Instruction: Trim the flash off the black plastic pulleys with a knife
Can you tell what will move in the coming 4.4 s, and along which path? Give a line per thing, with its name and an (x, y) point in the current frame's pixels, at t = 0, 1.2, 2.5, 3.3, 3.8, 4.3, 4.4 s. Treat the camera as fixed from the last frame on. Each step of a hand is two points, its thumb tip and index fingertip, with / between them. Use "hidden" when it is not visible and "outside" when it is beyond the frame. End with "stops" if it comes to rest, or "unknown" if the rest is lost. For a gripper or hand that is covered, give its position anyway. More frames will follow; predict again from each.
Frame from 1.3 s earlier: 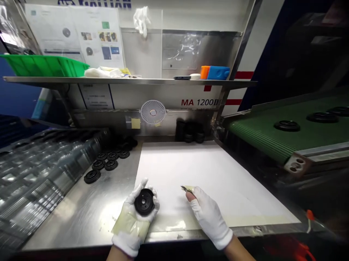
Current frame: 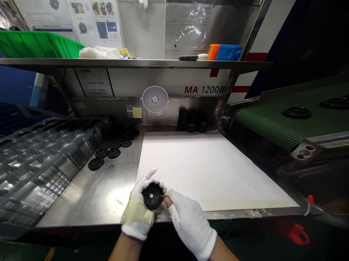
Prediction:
white and black utility knife: (165, 196) (162, 199) (161, 203) (167, 198) (162, 205) (161, 206) (165, 202)
right hand: (168, 199)/(167, 205) (166, 202)/(165, 207) (163, 206)/(164, 214) (171, 202)/(170, 208) (168, 207)/(166, 214) (165, 209)/(164, 216) (169, 206)/(168, 213)

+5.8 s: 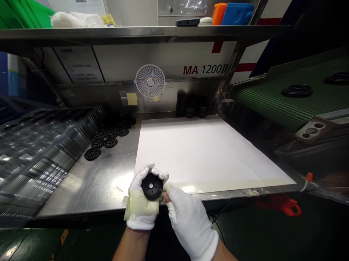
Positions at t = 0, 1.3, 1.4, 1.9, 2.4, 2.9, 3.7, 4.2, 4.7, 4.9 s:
black plastic pulley: (152, 186) (154, 182) (156, 182) (165, 189) (171, 199) (166, 198) (164, 188) (157, 192) (161, 199) (162, 201)
white and black utility knife: (164, 191) (182, 192) (189, 191) (197, 182) (205, 173) (212, 147) (181, 203) (210, 204) (212, 209) (213, 209)
left hand: (148, 169)/(152, 166) (143, 162)/(149, 159) (144, 159)/(152, 158) (155, 166)/(162, 161) (163, 171)/(172, 169) (162, 173)/(167, 170) (158, 175)/(160, 162) (153, 173)/(154, 167) (154, 182)/(161, 173) (155, 180)/(163, 175)
right hand: (169, 194)/(169, 202) (182, 193)/(181, 202) (188, 192)/(185, 195) unknown

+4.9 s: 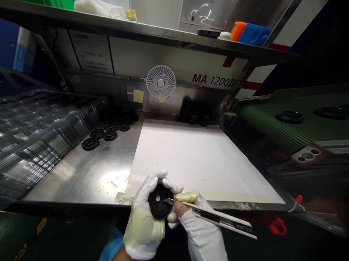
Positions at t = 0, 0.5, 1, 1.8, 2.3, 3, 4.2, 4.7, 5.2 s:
black plastic pulley: (160, 201) (162, 202) (162, 203) (169, 196) (168, 199) (167, 200) hidden (82, 151) (82, 151)
black plastic pulley: (290, 117) (290, 117) (290, 117) (290, 117) (290, 117) (290, 117) (290, 117) (304, 110) (177, 179)
white and black utility knife: (212, 217) (214, 220) (211, 216) (217, 208) (215, 209) (219, 218) (304, 153) (286, 111) (184, 163)
left hand: (156, 179)/(164, 175) (156, 177)/(165, 175) (156, 177)/(166, 177) (166, 180)/(170, 172) (177, 196)/(172, 190) (177, 199)/(172, 192) unknown
right hand: (175, 197)/(178, 199) (176, 199)/(179, 201) (175, 201)/(177, 202) (190, 191)/(188, 196) (187, 195)/(188, 197) (184, 203)/(182, 209) (293, 145)/(278, 135) (278, 118)/(284, 108) (182, 171)/(179, 172)

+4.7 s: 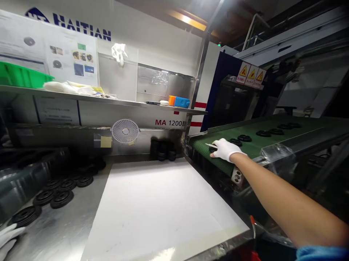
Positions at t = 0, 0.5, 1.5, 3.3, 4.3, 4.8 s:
black plastic pulley: (220, 146) (140, 245) (113, 260) (120, 256) (112, 256) (112, 252)
white and black utility knife: (213, 146) (149, 217) (132, 252) (132, 258) outside outside
right hand: (211, 152)/(213, 145) (147, 228)/(144, 232) (135, 256)/outside outside outside outside

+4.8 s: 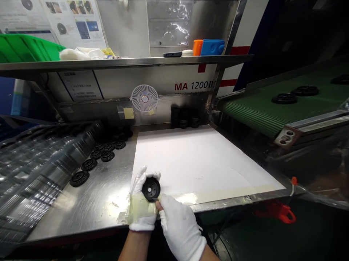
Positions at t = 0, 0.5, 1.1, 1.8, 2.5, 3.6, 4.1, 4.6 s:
black plastic pulley: (151, 189) (148, 190) (148, 191) (150, 194) (150, 193) (168, 198) (161, 207) (152, 214)
white and black utility knife: (157, 199) (155, 201) (156, 199) (161, 196) (166, 194) (193, 205) (212, 213) (203, 213)
left hand: (146, 176)/(145, 168) (144, 176)/(144, 169) (145, 178)/(146, 169) (146, 180)/(149, 172) (147, 177)/(150, 172) (161, 188)/(163, 173) (152, 193)/(163, 185) (146, 195)/(163, 195)
right hand: (162, 203)/(162, 208) (160, 205)/(159, 210) (161, 203)/(160, 209) (166, 201)/(163, 204) (168, 196)/(166, 205) unknown

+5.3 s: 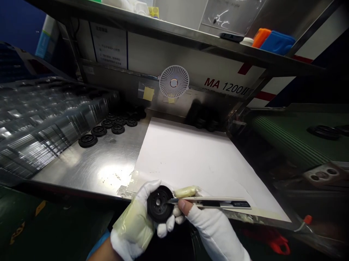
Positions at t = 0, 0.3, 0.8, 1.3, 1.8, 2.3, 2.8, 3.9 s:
black plastic pulley: (160, 204) (162, 205) (162, 206) (163, 208) (163, 209) (162, 208) (162, 195) (166, 202)
white and black utility knife: (212, 203) (212, 205) (211, 205) (212, 207) (208, 206) (208, 207) (221, 202) (213, 212)
left hand: (159, 179)/(178, 203) (159, 180)/(178, 209) (161, 181)/(178, 211) (162, 182)/(179, 211) (161, 184)/(180, 214) (160, 183)/(178, 214) (170, 200)/(171, 185) (178, 207)/(177, 197)
right hand: (182, 198)/(178, 216) (178, 198)/(177, 217) (179, 199)/(178, 218) (182, 201)/(180, 223) (181, 202)/(179, 226) (180, 201)/(179, 223) (198, 192)/(199, 193) (189, 202)/(186, 207)

